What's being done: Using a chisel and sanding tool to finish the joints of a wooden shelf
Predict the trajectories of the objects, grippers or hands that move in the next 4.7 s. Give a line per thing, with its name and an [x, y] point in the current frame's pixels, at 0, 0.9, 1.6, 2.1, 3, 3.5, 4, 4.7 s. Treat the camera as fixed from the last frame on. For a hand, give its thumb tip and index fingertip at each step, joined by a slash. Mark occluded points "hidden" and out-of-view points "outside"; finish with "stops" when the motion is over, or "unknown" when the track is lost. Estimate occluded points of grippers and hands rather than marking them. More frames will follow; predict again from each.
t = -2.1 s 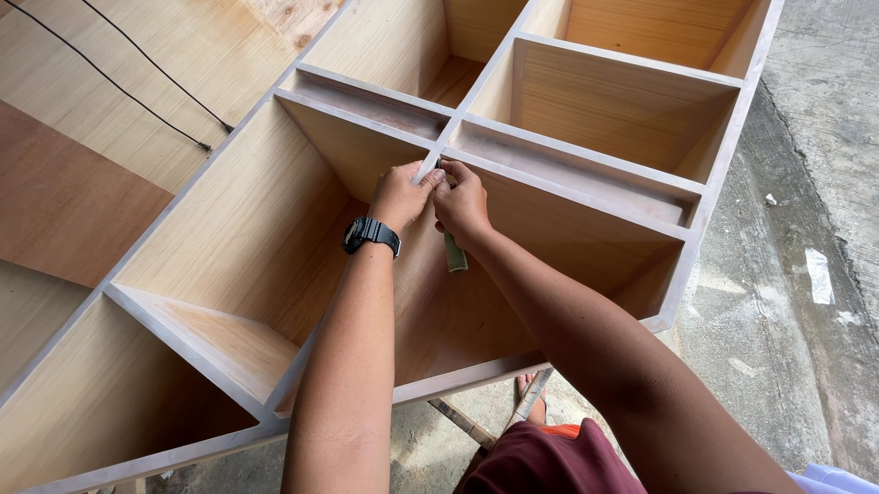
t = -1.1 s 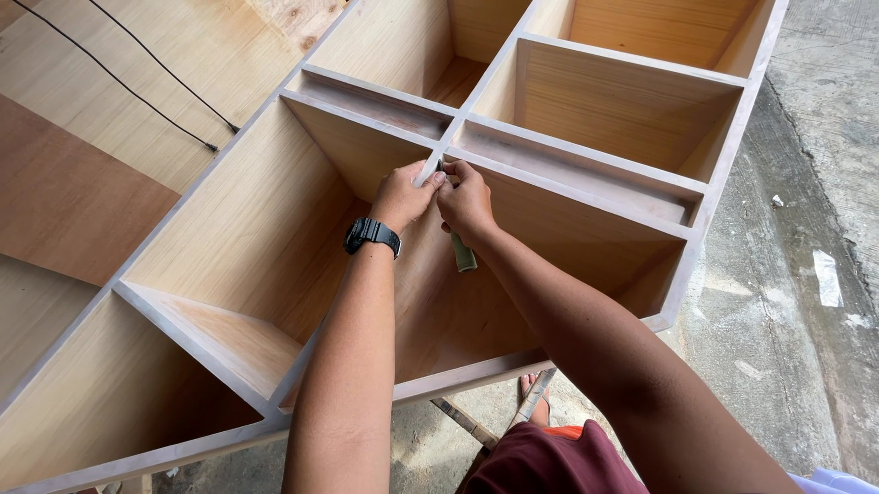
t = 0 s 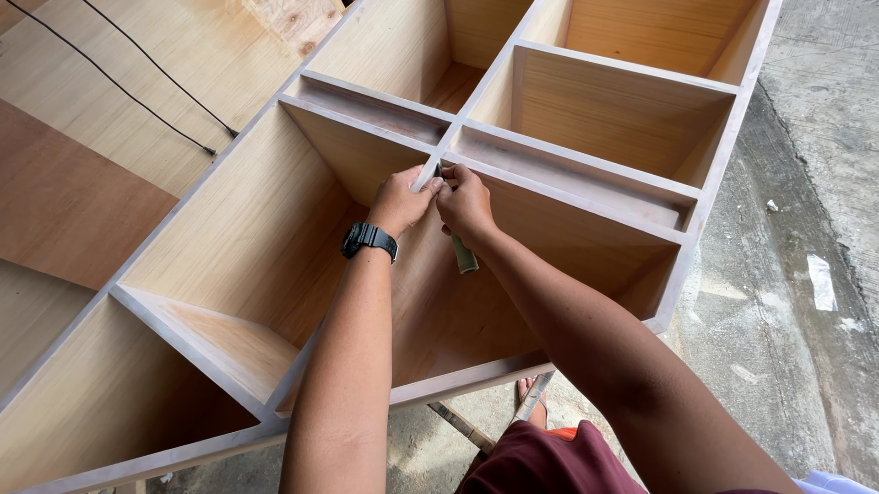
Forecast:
chisel with green handle: [457, 226] [454, 222] [456, 222] [454, 222] [454, 223] [449, 226] [453, 221] [438, 221]
left hand: [447, 180]/[434, 167] [444, 177]/[432, 167] [445, 178]/[433, 165] [439, 180]/[430, 169] [441, 180]/[429, 168] [434, 182]/[428, 167] [426, 182]/[429, 168] [422, 180]/[429, 168]

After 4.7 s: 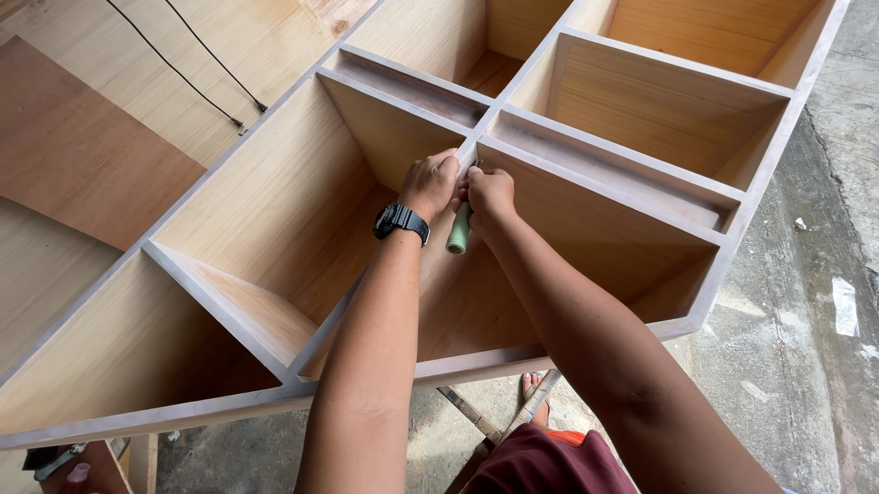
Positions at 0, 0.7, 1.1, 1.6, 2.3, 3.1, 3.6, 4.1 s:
chisel with green handle: [464, 209] [468, 211] [476, 211] [462, 213] [483, 312] [517, 420] [557, 366] [445, 352]
left hand: [454, 165]/[461, 153] [462, 164]/[466, 157] [457, 164]/[460, 157] [453, 168]/[457, 160] [450, 239]/[428, 186] [428, 372]/[437, 371] outside/[388, 446] [472, 422]/[473, 404]
right hand: [473, 169]/[473, 173] [469, 172]/[471, 165] [473, 172]/[473, 166] [469, 172]/[470, 164] [441, 278]/[426, 270] [481, 406]/[457, 397] [529, 333]/[517, 324] [432, 328]/[443, 322]

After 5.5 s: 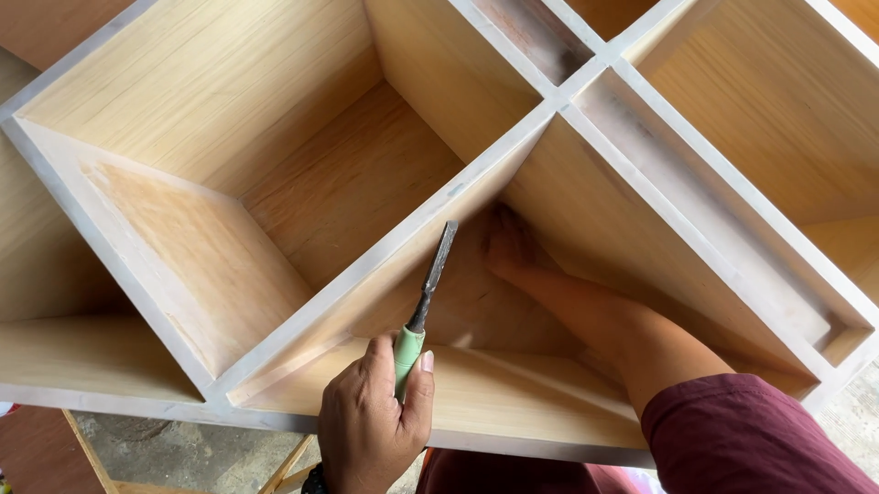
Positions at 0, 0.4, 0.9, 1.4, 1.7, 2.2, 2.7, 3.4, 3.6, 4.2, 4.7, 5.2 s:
left hand: [426, 359]/[407, 337] [424, 358]/[405, 337] [423, 360]/[408, 340] [422, 358]/[405, 343] [423, 360]/[406, 342] [423, 359]/[402, 349] [424, 360]/[405, 345] [423, 359]/[406, 341] [424, 357]/[406, 344] [423, 359]/[406, 339] [419, 355]/[401, 354] [420, 354]/[403, 342]
right hand: [491, 237]/[491, 213] [495, 235]/[487, 223] [489, 231]/[493, 207] [499, 225]/[495, 217] [483, 237]/[492, 203] [478, 253]/[480, 221] [485, 225]/[487, 211] [491, 231]/[493, 227] [495, 234]/[498, 224] [497, 229]/[498, 222] [491, 238]/[495, 206] [502, 239]/[511, 210]

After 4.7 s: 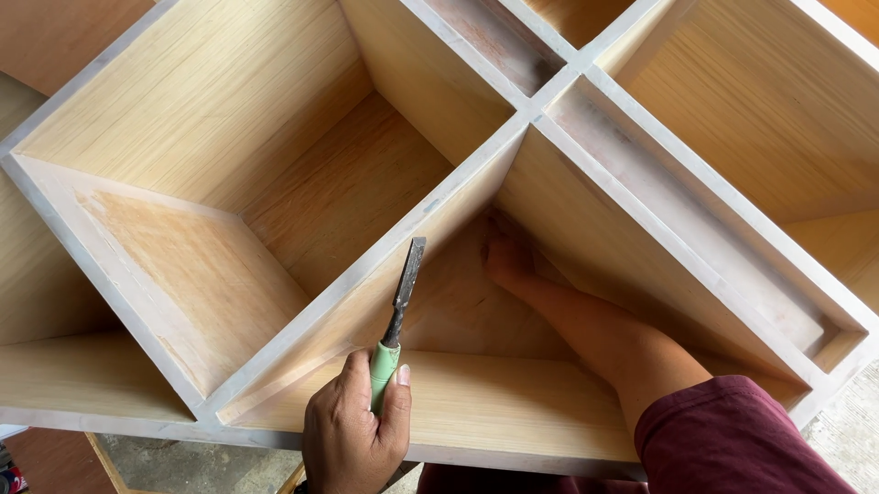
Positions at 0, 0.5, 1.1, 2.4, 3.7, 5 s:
chisel with green handle: [394, 327] [395, 327] [397, 326] [398, 326] [263, 418] outside
left hand: [400, 373]/[383, 372] [400, 372]/[385, 359] [403, 373]/[388, 362] [403, 373]/[387, 360] [271, 482]/[294, 458] outside
right hand: [484, 245]/[487, 213] [496, 245]/[504, 215] [491, 253]/[497, 224] [480, 254]/[485, 227] [446, 322]/[449, 317] outside

